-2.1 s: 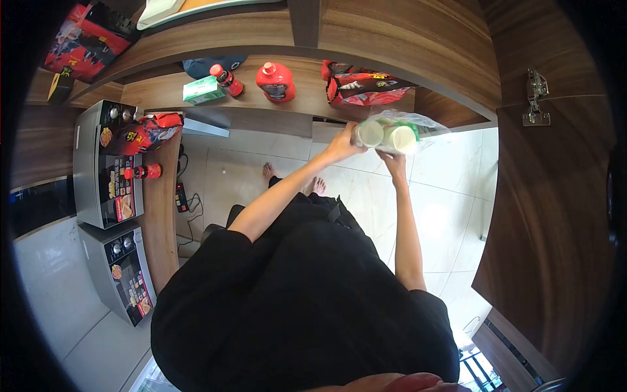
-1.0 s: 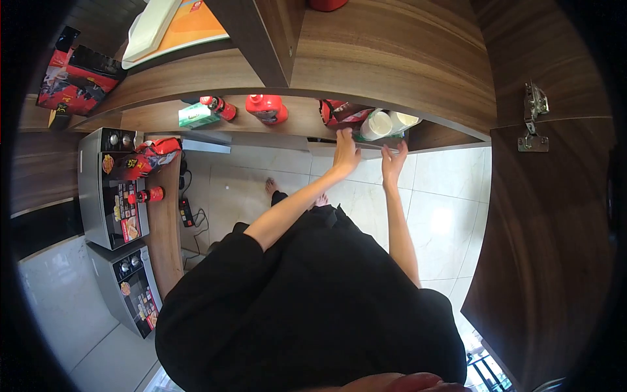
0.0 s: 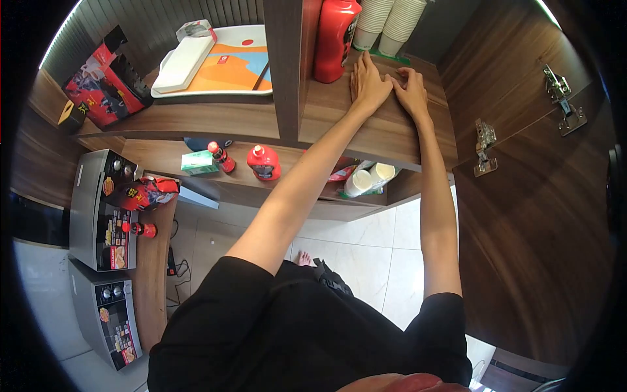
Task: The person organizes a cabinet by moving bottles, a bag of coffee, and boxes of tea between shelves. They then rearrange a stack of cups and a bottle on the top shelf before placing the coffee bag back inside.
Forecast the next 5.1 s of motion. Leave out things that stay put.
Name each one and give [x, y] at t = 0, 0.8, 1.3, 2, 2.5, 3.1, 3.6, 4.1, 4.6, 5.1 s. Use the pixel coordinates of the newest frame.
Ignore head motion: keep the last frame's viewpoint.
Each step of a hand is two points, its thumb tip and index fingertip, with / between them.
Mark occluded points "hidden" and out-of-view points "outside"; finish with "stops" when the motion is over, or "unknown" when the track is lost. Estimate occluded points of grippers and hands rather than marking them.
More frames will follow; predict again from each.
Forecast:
tall plastic-wrapped pack of paper cups: [387, 23] [387, 23] [440, 133] [360, 223] [274, 241] [260, 170] [259, 158] stops
left hand: [389, 75]/[363, 50] [375, 63]/[359, 46] [379, 71]/[376, 69] [334, 249]/[322, 186] [282, 256]/[266, 238] [261, 188]/[252, 168] [258, 175]/[241, 158] [334, 180]/[336, 166] [352, 95]/[314, 67] [348, 93]/[312, 69]
right hand: [392, 79]/[401, 70] [399, 82]/[413, 71] [399, 165]/[459, 162] [367, 265]/[373, 230] [291, 252]/[289, 231] [267, 184]/[278, 168] [269, 181]/[295, 162] [359, 176]/[370, 163] [354, 84]/[360, 78] [372, 43]/[351, 46]

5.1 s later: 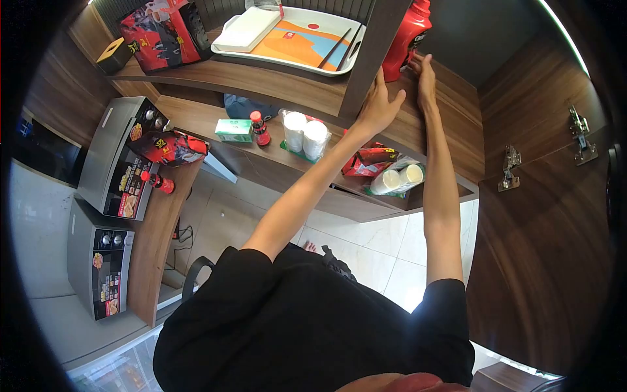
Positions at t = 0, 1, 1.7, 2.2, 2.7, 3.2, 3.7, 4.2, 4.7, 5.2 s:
large red sauce bottle: [407, 37] [376, 217] [333, 183] [337, 153] stops
dark soy sauce bottle with red cap: hidden hidden hidden hidden hidden [403, 30] [403, 30] [447, 44] [440, 60] [440, 89]
left hand: [405, 92]/[377, 64] [367, 209]/[371, 170] [303, 223]/[293, 212] [289, 213]/[285, 210] [354, 201]/[354, 188] [428, 84]/[405, 71] [422, 49]/[388, 31] [443, 61]/[424, 54] [441, 86]/[424, 67] [434, 124]/[428, 103]
right hand: [431, 55]/[409, 53] [350, 211]/[376, 194] [318, 190]/[334, 183] [322, 160]/[344, 167] [360, 185]/[369, 183] [418, 107]/[424, 98] [412, 50]/[421, 41] [425, 48]/[443, 53] [419, 88]/[443, 70] [420, 124]/[434, 109]

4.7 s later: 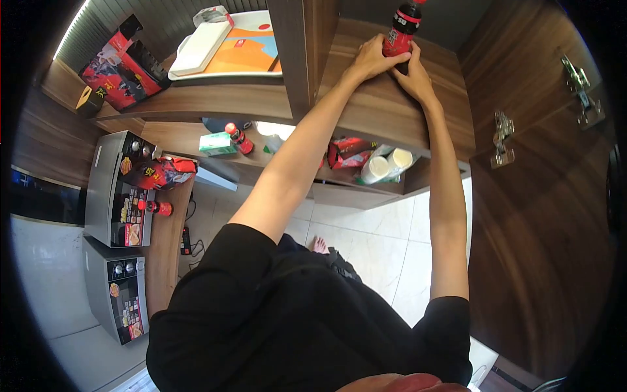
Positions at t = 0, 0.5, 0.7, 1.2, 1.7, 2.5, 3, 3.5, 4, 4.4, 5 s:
dark soy sauce bottle with red cap: [402, 30] [401, 63] [399, 61] [396, 35] [397, 32] [397, 33] [396, 34] [400, 41] stops
left hand: [408, 59]/[388, 42] [402, 104]/[394, 80] [401, 99]/[390, 73] [397, 71]/[376, 43] [380, 53]/[374, 45] [388, 74]/[376, 47] [394, 62]/[374, 49] [380, 47]/[377, 54] [393, 47]/[383, 53] [398, 53]/[389, 54] [397, 60]/[379, 44]
right hand: [385, 66]/[409, 41] [386, 107]/[402, 86] [388, 104]/[405, 83] [385, 72]/[402, 50] [401, 70]/[405, 61] [395, 68]/[408, 45] [400, 65]/[407, 53] [414, 54]/[406, 55] [411, 54]/[402, 52] [415, 53]/[404, 55] [416, 53]/[406, 53]

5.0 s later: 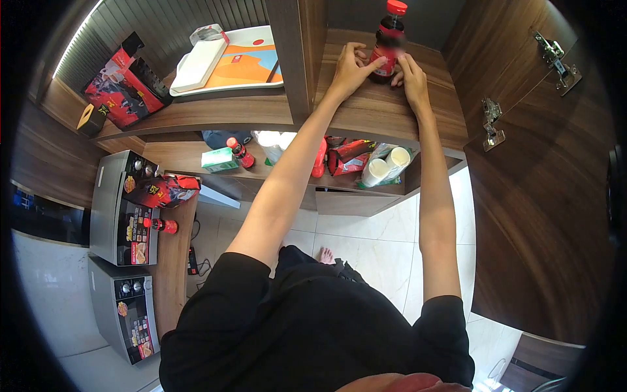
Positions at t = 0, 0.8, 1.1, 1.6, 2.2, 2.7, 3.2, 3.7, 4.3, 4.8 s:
left hand: [385, 61]/[367, 49] [382, 59]/[367, 52] [381, 57]/[367, 50] [376, 48]/[370, 51] [370, 45]/[371, 59] [370, 55]/[368, 59] stops
right hand: [401, 53]/[392, 54] [393, 61]/[390, 55] [393, 61]/[391, 56] [394, 60]/[390, 57] [398, 58]/[393, 60] [391, 68]/[388, 65] stops

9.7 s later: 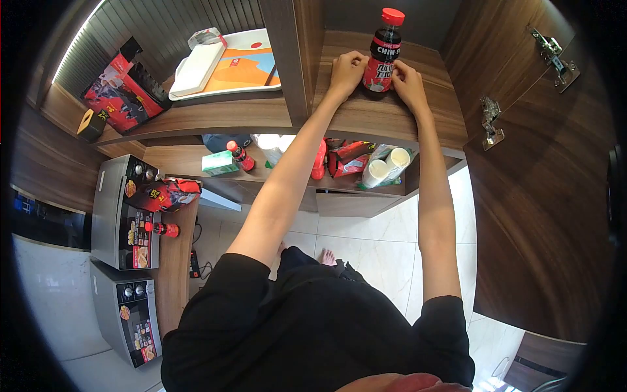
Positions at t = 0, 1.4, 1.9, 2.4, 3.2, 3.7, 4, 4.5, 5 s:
dark soy sauce bottle with red cap: [383, 57] [383, 56] [392, 54] [395, 63] [386, 63] [384, 64] [385, 61] [390, 54] [420, 57]
left hand: [368, 57]/[366, 61] [367, 58]/[365, 61] [376, 56]/[372, 57] [395, 95]/[384, 65] [392, 78]/[383, 59] [394, 79]/[383, 60] [392, 76]/[381, 54] [364, 45]/[382, 54] [398, 92]/[395, 63]
right hand: [387, 68]/[385, 65] [381, 67]/[389, 52] [396, 55]/[396, 55] [408, 54]/[408, 61] [405, 65]/[394, 48] [404, 64]/[395, 47] [387, 71]/[395, 44] [381, 63]/[405, 45] [408, 55]/[427, 56]

